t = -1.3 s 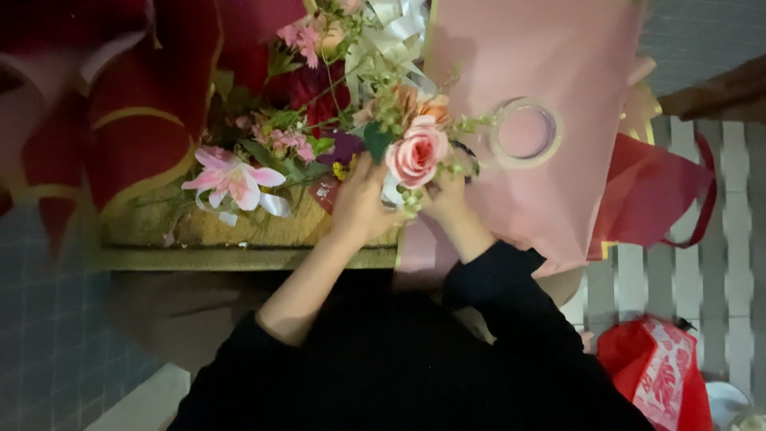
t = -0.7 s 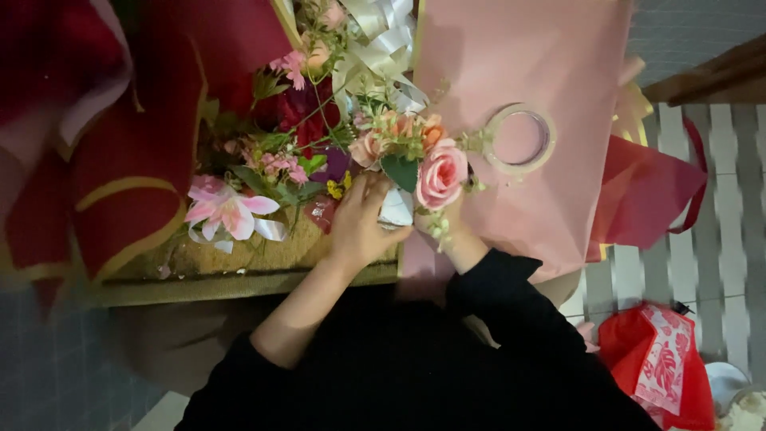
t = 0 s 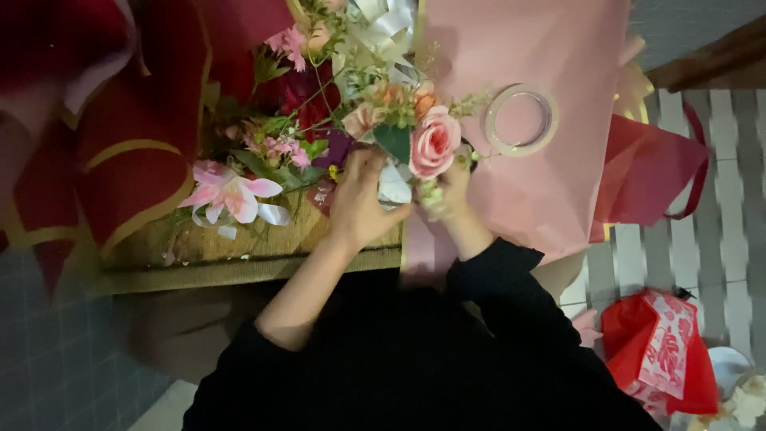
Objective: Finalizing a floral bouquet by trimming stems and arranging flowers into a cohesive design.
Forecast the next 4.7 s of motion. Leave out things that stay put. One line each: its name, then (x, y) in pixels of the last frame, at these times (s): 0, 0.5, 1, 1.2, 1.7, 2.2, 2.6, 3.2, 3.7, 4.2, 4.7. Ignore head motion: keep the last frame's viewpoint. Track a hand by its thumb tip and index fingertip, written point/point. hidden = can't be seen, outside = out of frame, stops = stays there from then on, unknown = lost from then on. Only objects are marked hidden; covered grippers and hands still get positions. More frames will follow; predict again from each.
pink rose bouquet on white foam base: (410, 141) (400, 147) (392, 147) (398, 149) (390, 144) (401, 159) (402, 152) (357, 137) stops
left hand: (408, 202)/(387, 157) (407, 215)/(383, 158) (404, 213)/(381, 157) (407, 208)/(381, 154) (401, 211)/(375, 150) (411, 217)/(390, 162) (408, 211)/(390, 154) (349, 185)/(355, 152) (352, 185)/(334, 175) (393, 176)/(381, 128) (388, 171)/(377, 127)
right hand: (418, 181)/(422, 160) (400, 180)/(405, 173) (399, 173)/(397, 169) (403, 174)/(403, 161) (394, 175)/(390, 167) (398, 190)/(405, 174) (404, 188)/(408, 167) (459, 139)/(467, 120) (433, 133)/(457, 101) (395, 161)/(431, 104) (391, 168)/(422, 115)

